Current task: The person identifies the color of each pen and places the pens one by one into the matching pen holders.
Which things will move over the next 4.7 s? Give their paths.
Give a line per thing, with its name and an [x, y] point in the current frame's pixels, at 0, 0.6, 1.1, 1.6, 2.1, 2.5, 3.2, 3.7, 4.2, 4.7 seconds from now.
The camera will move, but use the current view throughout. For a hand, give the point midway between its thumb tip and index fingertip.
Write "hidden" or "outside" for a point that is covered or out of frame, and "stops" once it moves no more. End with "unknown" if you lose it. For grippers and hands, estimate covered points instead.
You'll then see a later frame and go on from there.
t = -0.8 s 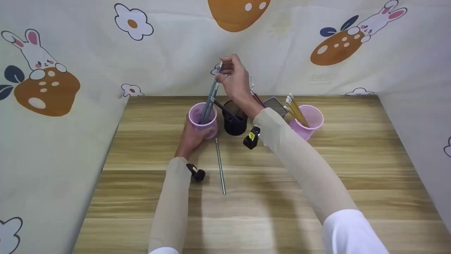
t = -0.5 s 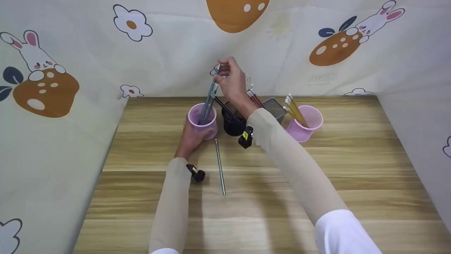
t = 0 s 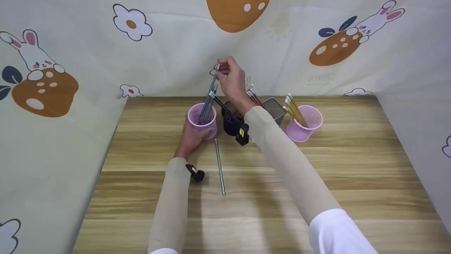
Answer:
gray-green pencil: [211, 94] [209, 103] stops
right hand: [213, 70] [210, 84] [211, 85] [212, 87] [209, 110] [210, 126] [213, 150] [212, 156] [215, 153] [216, 145]

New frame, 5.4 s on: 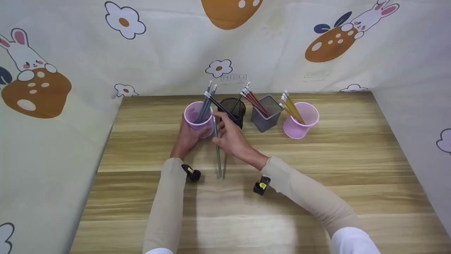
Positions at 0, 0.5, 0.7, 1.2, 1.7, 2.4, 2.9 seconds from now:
gray-green pencil: [217, 147] [209, 128] [206, 117] [200, 93] [196, 93] [199, 100] [201, 102]
right hand: [211, 129] [206, 107] [204, 96] [201, 71] [198, 71] [200, 82] [201, 83]

